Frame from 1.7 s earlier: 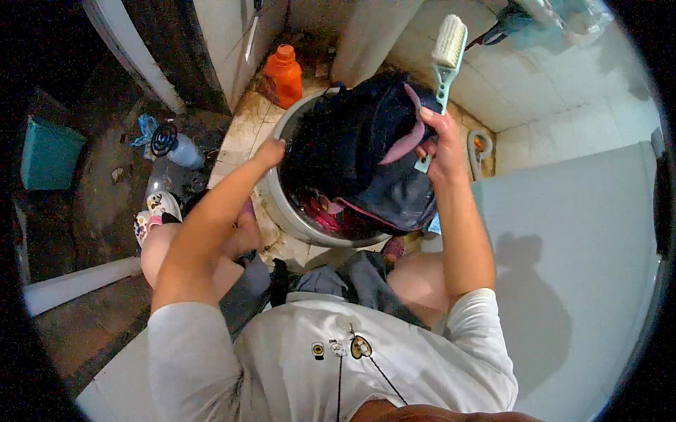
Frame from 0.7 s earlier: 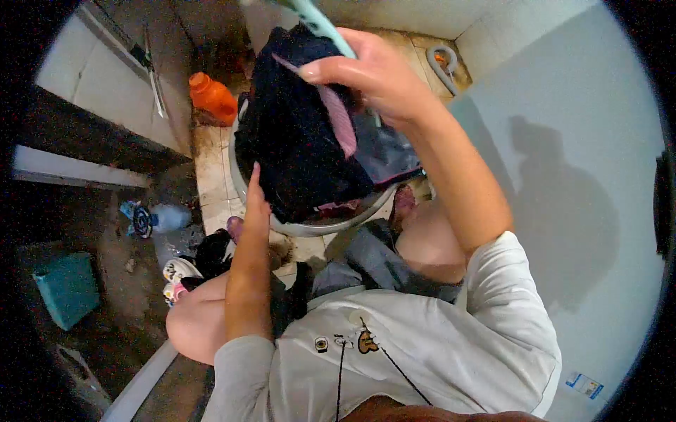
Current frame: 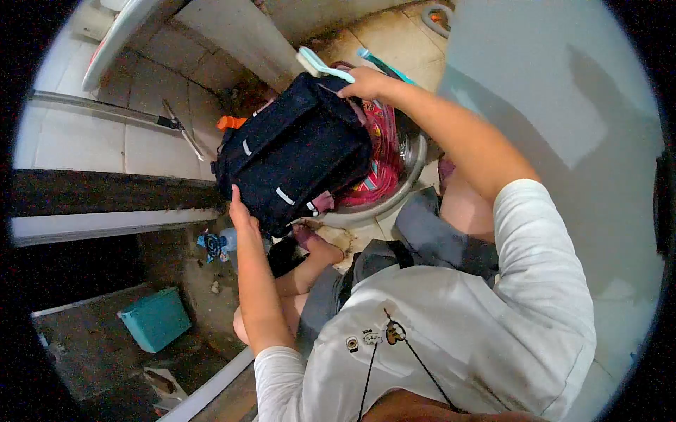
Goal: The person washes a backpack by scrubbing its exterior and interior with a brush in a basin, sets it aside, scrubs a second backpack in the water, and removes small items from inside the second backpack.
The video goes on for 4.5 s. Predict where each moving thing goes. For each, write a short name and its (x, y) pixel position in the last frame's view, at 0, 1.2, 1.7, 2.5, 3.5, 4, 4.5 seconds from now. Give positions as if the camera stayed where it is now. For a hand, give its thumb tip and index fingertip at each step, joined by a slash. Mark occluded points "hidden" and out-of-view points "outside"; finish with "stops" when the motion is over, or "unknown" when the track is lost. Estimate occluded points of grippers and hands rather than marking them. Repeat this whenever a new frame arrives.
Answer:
navy backpack with pink panels: (296, 153) (267, 88) (290, 89) (296, 128) (302, 140) (305, 130) (246, 129)
mint green scrub brush: (325, 68) (330, 97) (322, 127) (367, 107) (358, 119) (353, 111) (353, 131)
left hand: (234, 179)/(245, 180) (231, 54)/(214, 66) (283, 90)/(257, 100) (279, 151)/(254, 125) (287, 166)/(261, 148) (290, 146)/(275, 143) (207, 137)/(215, 134)
right hand: (341, 94)/(348, 87) (324, 109)/(323, 111) (310, 114)/(307, 112) (348, 97)/(346, 93) (323, 98)/(325, 101) (317, 87)/(322, 96) (334, 89)/(335, 117)

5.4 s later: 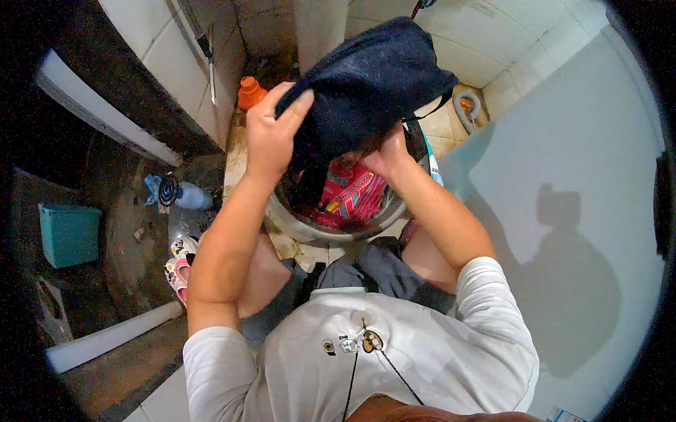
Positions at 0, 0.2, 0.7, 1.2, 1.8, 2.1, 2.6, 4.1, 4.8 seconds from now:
navy backpack with pink panels: (364, 93) (378, 112) (375, 124) (385, 118) (383, 120) (386, 117) (389, 127) (341, 4) outside
left hand: (309, 92)/(308, 90) (341, 122)/(333, 108) (366, 194)/(373, 165) (365, 200)/(383, 161) (366, 198)/(383, 160) (366, 202)/(384, 164) (352, 219)/(384, 183) outside outside
right hand: (390, 96)/(349, 96) (378, 105)/(349, 101) (409, 131)/(394, 127) (416, 125)/(402, 121) (418, 127)/(404, 124) (416, 131)/(402, 128) (414, 134)/(399, 130) unknown

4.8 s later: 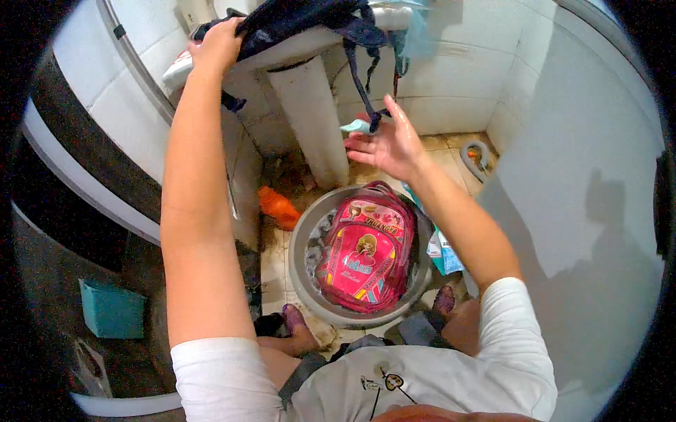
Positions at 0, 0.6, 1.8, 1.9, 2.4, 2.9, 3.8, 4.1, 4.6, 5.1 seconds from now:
navy backpack with pink panels: (301, 19) (267, 25) stops
pink cartoon backpack: (365, 251) (365, 251) (362, 234) (363, 232) (359, 218) (366, 218) (343, 201) (332, 220) (325, 245) (314, 245)
mint green scrub brush: (357, 127) (349, 266) (367, 238) (367, 234) (361, 241) (360, 245) (357, 255) (379, 243) (333, 212) (354, 188)
left hand: (239, 31)/(241, 13) (285, 129)/(286, 99) (356, 284)/(346, 271) (353, 288)/(348, 274) (349, 238)/(344, 221) (365, 193)/(364, 182) (318, 167)/(304, 162) (310, 184)/(297, 185) (311, 214)/(301, 218) (280, 233)/(253, 230)
right hand: (388, 97)/(357, 115) (344, 269)/(342, 256) (378, 252)/(379, 243) (375, 244)/(379, 239) (375, 250)/(377, 252) (372, 262)/(374, 262) (379, 264)/(380, 264) (378, 265)/(383, 267) (337, 238)/(345, 233) (352, 228)/(358, 225)

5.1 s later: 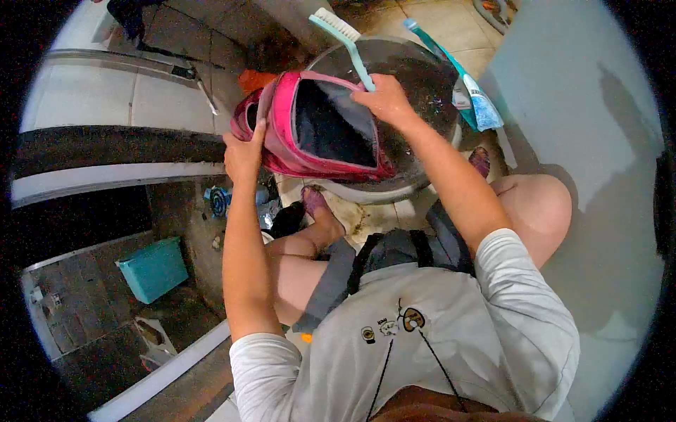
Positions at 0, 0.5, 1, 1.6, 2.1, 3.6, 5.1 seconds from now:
pink cartoon backpack: (312, 127) (312, 130) (316, 138) (341, 136) (338, 133) (337, 125) (356, 101)
mint green scrub brush: (346, 44) (370, 55) (369, 66) (430, 42) (410, 55) (396, 46) (383, 59)
left hand: (264, 124)/(234, 132) (297, 128)/(305, 126) (320, 146)/(304, 134) (385, 177)/(363, 174) (383, 158)/(379, 160) (365, 122)/(369, 116) (396, 88)/(398, 87)
right hand: (355, 95)/(364, 90) (366, 96)/(375, 92) (362, 102)/(371, 94) (411, 73)/(416, 67) (391, 94)/(396, 88) (393, 97)/(397, 89) (384, 105)/(388, 97)

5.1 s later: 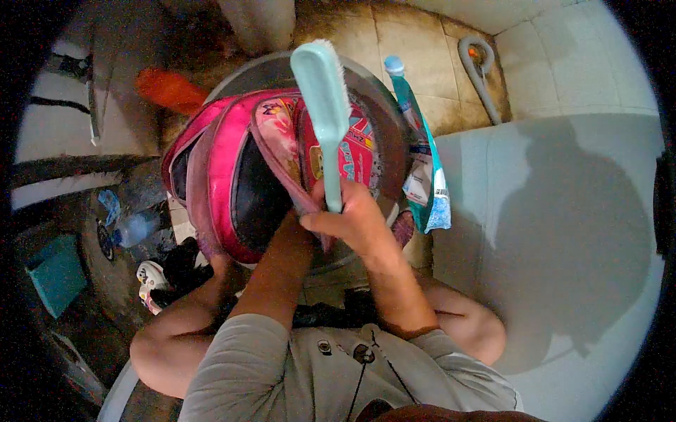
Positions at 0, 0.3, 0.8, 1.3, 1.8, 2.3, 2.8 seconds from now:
pink cartoon backpack: (269, 169) (257, 172) (244, 200) (288, 240) stops
mint green scrub brush: (326, 116) (340, 107) (334, 112) (329, 146) (351, 310) stops
bunch of cards and a pen: hidden hidden (237, 249) (232, 277) (226, 294) (218, 302) (211, 305)
crumpled paper with picture card: hidden hidden (290, 243) (297, 259) (292, 284) (281, 282) (301, 275)
left hand: (331, 143)/(333, 138) (320, 161)/(323, 155) (239, 248)/(250, 214) (211, 285)/(233, 236) (198, 301)/(225, 250) (186, 302)/(208, 260) (179, 310)/(193, 257)
right hand: (308, 217)/(317, 206) (315, 206)/(323, 191) (308, 193)/(314, 183) (325, 181)/(330, 175) (322, 249)/(292, 225) (288, 288)/(283, 261) (322, 282)/(302, 245)

